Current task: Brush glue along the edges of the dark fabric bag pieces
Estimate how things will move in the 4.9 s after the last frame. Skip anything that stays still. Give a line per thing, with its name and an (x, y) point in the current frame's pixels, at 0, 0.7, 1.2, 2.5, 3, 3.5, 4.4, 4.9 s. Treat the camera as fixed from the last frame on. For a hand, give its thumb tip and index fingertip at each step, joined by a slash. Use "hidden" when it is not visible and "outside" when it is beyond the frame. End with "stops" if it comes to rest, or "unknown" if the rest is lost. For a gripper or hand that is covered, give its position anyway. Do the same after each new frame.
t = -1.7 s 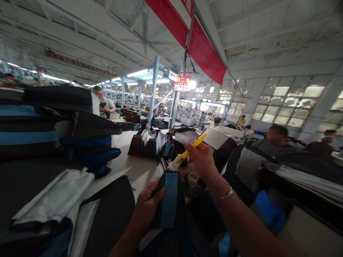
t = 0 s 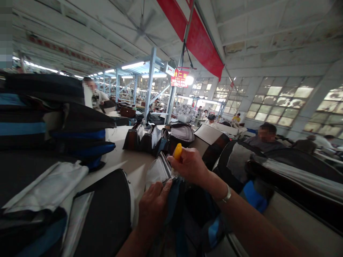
yellow-handled glue brush: (177, 155) (194, 159) (173, 174) (191, 151) (208, 142) (202, 148) (192, 160) (184, 160)
dark bag piece with blue patterned lining: (165, 189) (160, 192) (159, 181) (177, 207) (177, 198) (156, 195) (157, 192) (157, 196)
left hand: (164, 191)/(169, 180) (154, 176)/(156, 169) (157, 176)/(145, 167) (161, 174)/(159, 165) (163, 162)/(166, 154) (143, 157)/(142, 155) (155, 193)/(157, 185) (154, 194)/(156, 180)
right hand: (169, 158)/(175, 161) (197, 149)/(198, 160) (179, 165)/(182, 175) (189, 145)/(189, 151) (209, 137)/(210, 147) unknown

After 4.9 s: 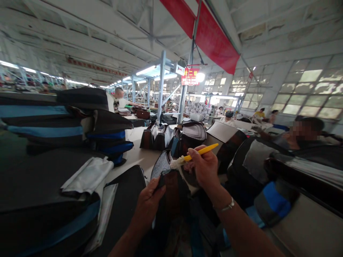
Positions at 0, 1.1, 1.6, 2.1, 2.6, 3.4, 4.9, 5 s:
yellow-handled glue brush: (193, 156) (194, 151) (182, 158) (210, 149) (183, 179) (182, 154) (255, 130) (248, 127)
dark bag piece with blue patterned lining: (169, 187) (171, 187) (168, 186) (174, 186) (169, 187) (176, 195) (165, 137) (174, 114)
left hand: (166, 185)/(168, 174) (171, 184)/(174, 179) (179, 190)/(182, 187) (167, 181)/(171, 177) (165, 176)/(156, 173) (168, 180)/(169, 183) (166, 119)/(161, 125) (176, 112)/(169, 114)
right hand: (187, 152)/(189, 156) (188, 146)/(190, 152) (178, 158)/(185, 163) (209, 142)/(212, 153) (187, 164)/(190, 175) (181, 151)/(183, 155) (265, 122)/(257, 132) (257, 120)/(251, 130)

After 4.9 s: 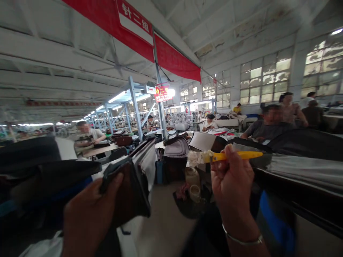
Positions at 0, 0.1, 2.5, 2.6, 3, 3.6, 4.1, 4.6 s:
yellow-handled glue brush: (224, 156) (218, 151) (200, 185) (199, 186) (197, 186) (200, 182) (203, 182) (182, 180)
dark bag piece with blue patterned lining: (131, 184) (141, 148) (154, 152) stops
dark bag piece with blue stripe and gray pocket: hidden hidden (117, 244) (111, 243) (112, 240) (113, 234) outside outside
left hand: (125, 164)/(122, 171) (139, 147)/(134, 150) outside outside unknown
right hand: (230, 146)/(228, 157) (224, 142)/(222, 153) (195, 180)/(198, 185) (195, 181)/(197, 186) (193, 183)/(196, 185) (196, 181)/(199, 183) (198, 182)/(201, 182) (179, 176)/(180, 180)

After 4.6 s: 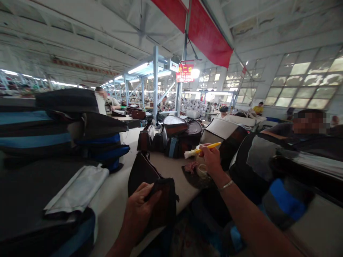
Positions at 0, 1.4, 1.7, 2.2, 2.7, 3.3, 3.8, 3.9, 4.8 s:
yellow-handled glue brush: (202, 150) (205, 184) (209, 187) (198, 192) (187, 194) (165, 196) (172, 183) (163, 183) (204, 154)
dark bag piece with blue stripe and gray pocket: (152, 189) (153, 196) (153, 195) (153, 197) (153, 200) (145, 207) (144, 219) (148, 218) (164, 204)
left hand: (162, 190)/(165, 190) (169, 205)/(167, 201) (169, 210)/(169, 201) (170, 211)/(173, 203) (170, 212)/(176, 204) (128, 210)/(123, 209) (131, 207)/(133, 199) (134, 205)/(136, 196) (138, 175)/(138, 173)
right hand: (201, 146)/(199, 150) (198, 184)/(198, 185) (201, 186)/(200, 188) (188, 195)/(188, 198) (182, 190)/(184, 194) (175, 185)/(176, 192) (174, 176)/(176, 180) (164, 172)/(167, 176) (210, 150)/(209, 156)

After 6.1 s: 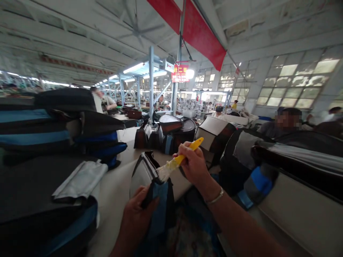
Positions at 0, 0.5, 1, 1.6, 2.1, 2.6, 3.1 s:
yellow-handled glue brush: (180, 159) (166, 165) (179, 161) (176, 161) (169, 163) (160, 182) (170, 158)
dark bag piece with blue stripe and gray pocket: (153, 191) (148, 198) (142, 202) (142, 199) (139, 196) (138, 198) (139, 201)
left hand: (159, 196)/(159, 191) (158, 198)/(159, 195) (153, 194)/(155, 196) (160, 205)/(167, 196) (153, 199)/(158, 192) (131, 213)/(127, 207) (138, 189)/(140, 181)
right hand: (181, 148)/(183, 153) (162, 163)/(168, 165) (171, 159)/(175, 164) (167, 168)/(174, 172) (166, 162)/(172, 166) (162, 170)/(166, 178) (169, 148)/(175, 155)

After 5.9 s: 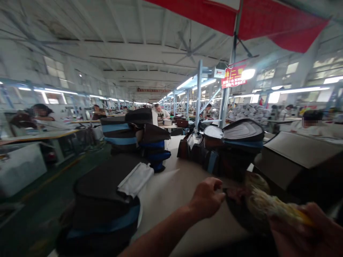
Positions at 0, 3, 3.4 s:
yellow-handled glue brush: (287, 211) (270, 199) (237, 169)
dark bag piece with white pocket: (110, 178) (188, 195) (190, 202)
left hand: (228, 195)/(226, 185) (186, 202)/(190, 199) (191, 200)/(196, 196)
right hand: (297, 206)/(301, 221) (265, 190)/(271, 194) (235, 157)/(236, 164)

